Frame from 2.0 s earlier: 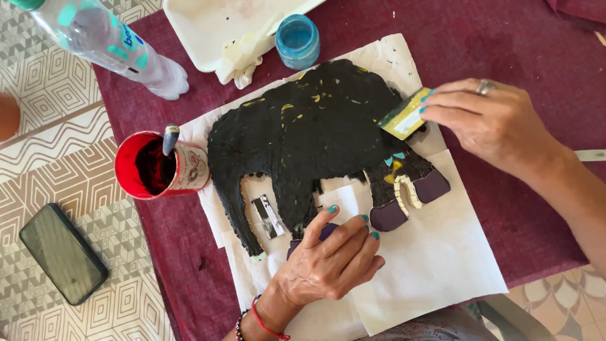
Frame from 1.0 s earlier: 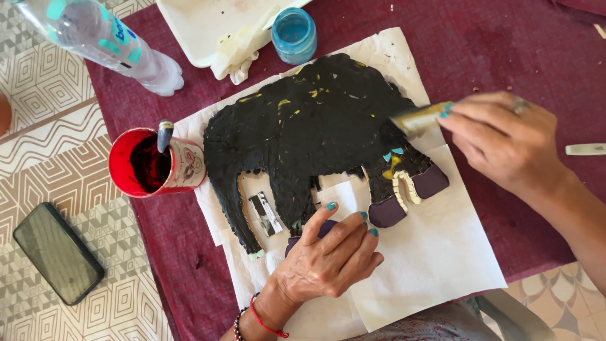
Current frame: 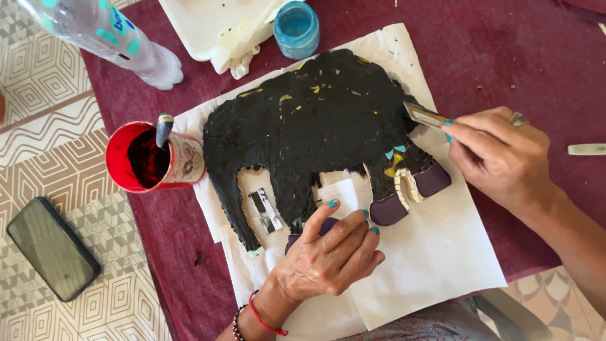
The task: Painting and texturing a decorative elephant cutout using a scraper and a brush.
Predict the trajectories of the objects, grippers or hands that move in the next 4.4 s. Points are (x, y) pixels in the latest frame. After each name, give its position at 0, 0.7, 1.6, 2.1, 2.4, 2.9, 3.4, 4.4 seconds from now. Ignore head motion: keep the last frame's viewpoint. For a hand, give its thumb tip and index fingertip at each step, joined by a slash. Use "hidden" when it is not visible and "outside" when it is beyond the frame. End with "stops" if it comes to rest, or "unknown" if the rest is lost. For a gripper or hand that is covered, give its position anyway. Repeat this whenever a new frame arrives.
yellow plastic card: (426, 116) (412, 119) (433, 127) (434, 132) (429, 138) (427, 139) (427, 137) (369, 109)
right hand: (453, 125)/(446, 126) (446, 120)/(436, 121) (457, 132)/(455, 125) (460, 135)/(450, 126) (453, 145)/(443, 132) (451, 142)/(445, 138) (448, 145)/(441, 137) (410, 92)/(392, 103)

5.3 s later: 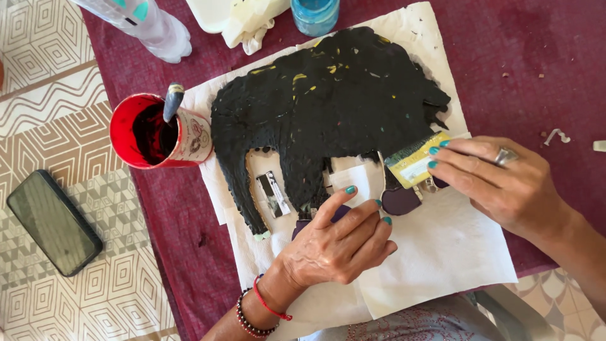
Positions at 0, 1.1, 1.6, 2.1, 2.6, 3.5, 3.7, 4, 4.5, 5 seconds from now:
yellow plastic card: (419, 159) (429, 161) (391, 141) (396, 141) (410, 136) (394, 75) (374, 38) (384, 62) (327, 81) (300, 106)
left hand: (396, 242)/(383, 226) (395, 245)/(383, 226) (392, 249)/(379, 230) (394, 248)/(379, 229) (392, 247)/(379, 229) (391, 249)/(377, 228) (389, 247)/(376, 227) (389, 245)/(373, 225) (381, 240)/(368, 225) (315, 214)/(299, 198)
right hand: (442, 167)/(435, 167) (449, 166)/(451, 166) (409, 149)/(406, 146) (420, 143)/(416, 146) (429, 132)/(426, 142) (434, 54)/(419, 64) (409, 14)/(395, 29) (407, 58)/(397, 63) (349, 64)/(344, 76) (319, 105)/(309, 108)

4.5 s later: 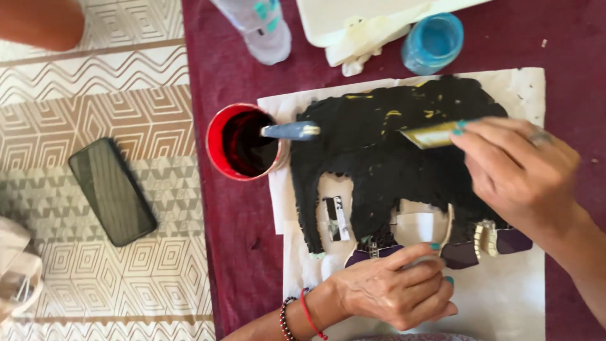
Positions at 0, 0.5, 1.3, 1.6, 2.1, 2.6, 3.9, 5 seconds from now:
yellow plastic card: (433, 135) (391, 146) (344, 161) (369, 174) (381, 134) (366, 139) (388, 171) (391, 198)
left hand: (461, 310)/(443, 287) (388, 259)/(378, 243) (345, 274)/(334, 263) (351, 284)/(338, 269) (347, 270)/(335, 259) (346, 267)/(335, 259) (336, 255)/(327, 253) (333, 251)/(325, 251)
right hand: (462, 127)/(455, 137) (411, 151)/(402, 152) (365, 162)/(353, 169) (385, 185)/(385, 184) (400, 130)/(389, 138) (399, 118)/(382, 133) (401, 185)/(394, 184) (399, 209)/(400, 211)

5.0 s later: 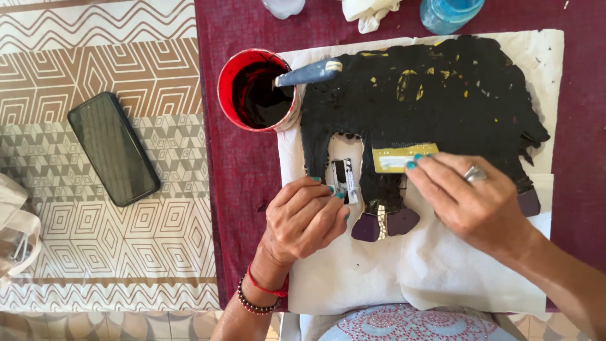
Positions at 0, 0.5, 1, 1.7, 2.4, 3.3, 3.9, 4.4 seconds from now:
yellow plastic card: (404, 158) (393, 195) (407, 161) (393, 185) (395, 216) (402, 226) (469, 119) (466, 87)
right hand: (413, 169)/(414, 171) (403, 220)/(399, 215) (409, 174)/(415, 171) (397, 203)/(398, 204) (406, 240)/(402, 238) (414, 241)/(414, 241) (515, 123)/(494, 116) (492, 86)/(486, 81)

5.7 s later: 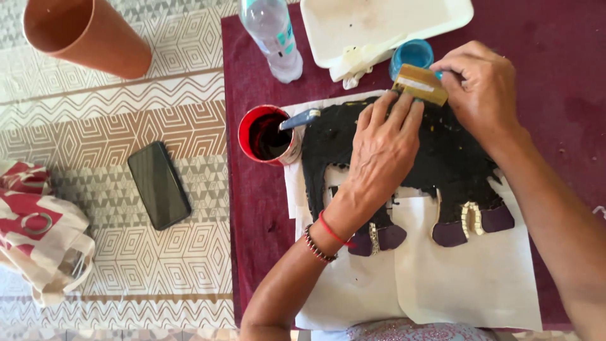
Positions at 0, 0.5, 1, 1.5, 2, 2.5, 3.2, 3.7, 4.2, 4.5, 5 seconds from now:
yellow plastic card: (421, 84) (415, 99) stops
red cup of black paste: (269, 135) (269, 135) (271, 137) (311, 157) (324, 161) (328, 168) (335, 172) (340, 174) (343, 179) (345, 186) (337, 189)
blue-handled spoon: (296, 120) (296, 120) (284, 142) (353, 166) (370, 165) (354, 197) (354, 207) (372, 199) (413, 172) (413, 179) (414, 196)
left hand: (410, 119)/(420, 104) (356, 163)/(364, 141) (295, 149)/(218, 135) (325, 174)/(287, 141) (320, 181)/(306, 149) (339, 177)/(270, 174) (344, 184)/(278, 177) (347, 183)/(289, 182) (335, 200)/(333, 194) (341, 206)/(334, 209) (346, 207)/(315, 180)
right hand: (447, 71)/(432, 68) (354, 125)/(339, 91) (293, 150)/(271, 139) (359, 170)/(349, 160) (367, 173)/(361, 160) (361, 217)/(351, 196) (365, 232)/(351, 204) (381, 225)/(368, 197) (427, 172)/(413, 163) (429, 179)/(413, 173) (454, 197)/(436, 190)

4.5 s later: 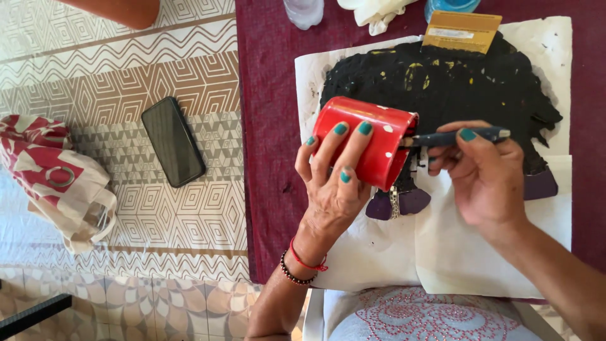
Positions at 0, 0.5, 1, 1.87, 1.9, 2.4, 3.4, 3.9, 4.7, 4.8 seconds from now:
red cup of black paste: (365, 141) (356, 149) (327, 143) (332, 145) (331, 144) (334, 145) (356, 152) stops
blue-handled spoon: (443, 138) (443, 157) (477, 186) (469, 188) (469, 188) (463, 184) (463, 205) (485, 211) (506, 210) (513, 213)
left hand: (360, 166)/(353, 165) (365, 169)/(332, 138) (344, 153)/(268, 155) (346, 155)/(275, 155) (347, 155)/(275, 155) (352, 157)/(280, 154) (367, 166)/(312, 157) (375, 172)/(324, 142) stops
right hand: (462, 138)/(444, 131) (490, 159)/(468, 151) (524, 189)/(509, 181) (510, 193)/(493, 184) (509, 193)/(492, 184) (501, 189)/(485, 179) (499, 205)/(482, 198) (522, 211)/(506, 203) (548, 214)/(532, 207) (554, 216)/(538, 212)

